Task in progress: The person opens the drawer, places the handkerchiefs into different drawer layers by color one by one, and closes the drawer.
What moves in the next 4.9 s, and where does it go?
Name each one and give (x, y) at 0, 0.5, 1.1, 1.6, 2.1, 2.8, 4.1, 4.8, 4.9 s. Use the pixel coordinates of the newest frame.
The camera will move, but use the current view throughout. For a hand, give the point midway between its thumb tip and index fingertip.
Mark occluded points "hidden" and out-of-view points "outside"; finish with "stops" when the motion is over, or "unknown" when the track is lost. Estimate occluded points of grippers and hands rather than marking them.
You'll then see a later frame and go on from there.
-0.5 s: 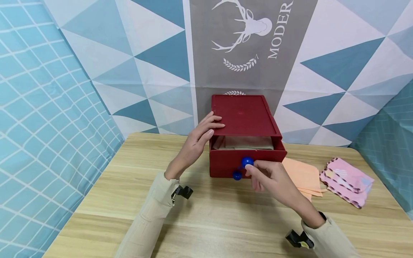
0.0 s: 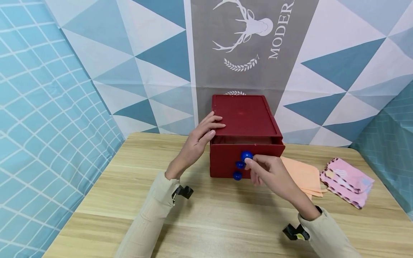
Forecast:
right hand: (245, 168) (244, 164) (243, 161) (244, 158) (242, 160) (235, 169) (235, 172) (236, 177) (237, 178)

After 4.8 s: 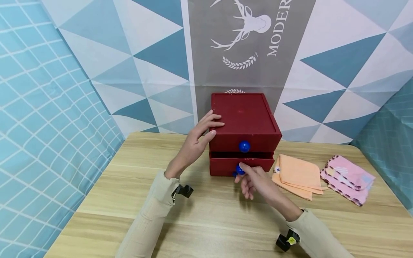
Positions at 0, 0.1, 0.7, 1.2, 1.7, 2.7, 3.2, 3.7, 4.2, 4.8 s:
red drawer with blue knob: (241, 165) (241, 166) (242, 168) (242, 172) (242, 174) (243, 182) stops
right hand: (235, 176) (236, 177) (237, 183) (238, 190) (238, 198) (240, 214) (242, 221) (273, 225) (292, 194) (304, 157)

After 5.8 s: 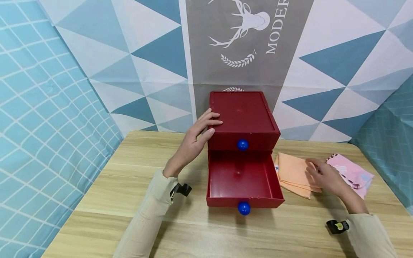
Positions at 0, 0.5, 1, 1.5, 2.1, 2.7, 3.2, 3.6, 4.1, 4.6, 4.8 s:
folded orange handkerchief: (296, 174) (296, 176) (298, 175) (301, 173) (305, 170) (306, 167) (308, 167) (310, 165) (312, 164) (315, 163) (316, 162)
right hand: (305, 164) (306, 169) (310, 172) (312, 164) (316, 159) (316, 156) (319, 155) (321, 152) (325, 151) (327, 151) (329, 151)

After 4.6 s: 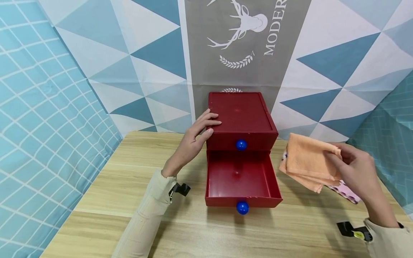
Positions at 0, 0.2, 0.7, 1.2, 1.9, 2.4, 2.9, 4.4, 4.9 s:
folded orange handkerchief: (312, 162) (313, 161) (317, 159) (322, 158) (334, 154) (330, 156) (317, 160) (244, 161) (235, 169)
right hand: (324, 151) (326, 151) (332, 148) (341, 147) (358, 144) (357, 147) (345, 153) (263, 151) (245, 159)

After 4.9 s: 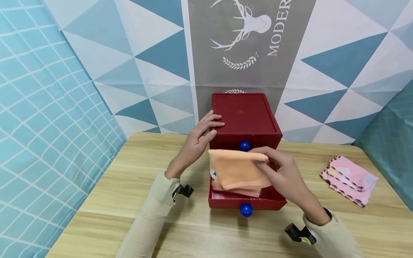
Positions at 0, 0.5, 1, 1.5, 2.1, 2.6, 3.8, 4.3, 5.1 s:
right hand: (248, 160) (249, 161) (245, 167) (245, 163) (253, 165) (259, 163) (244, 239) (235, 216) (234, 216)

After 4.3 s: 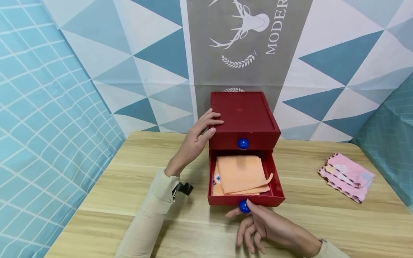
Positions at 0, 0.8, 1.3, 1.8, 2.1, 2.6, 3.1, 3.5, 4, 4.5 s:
red drawer with blue knob: (245, 199) (245, 199) (245, 195) (245, 185) (243, 185) (245, 178) (242, 168) (241, 159) (241, 156) (240, 156)
right hand: (234, 213) (234, 213) (233, 206) (232, 195) (230, 195) (232, 188) (230, 178) (230, 167) (231, 164) (232, 177)

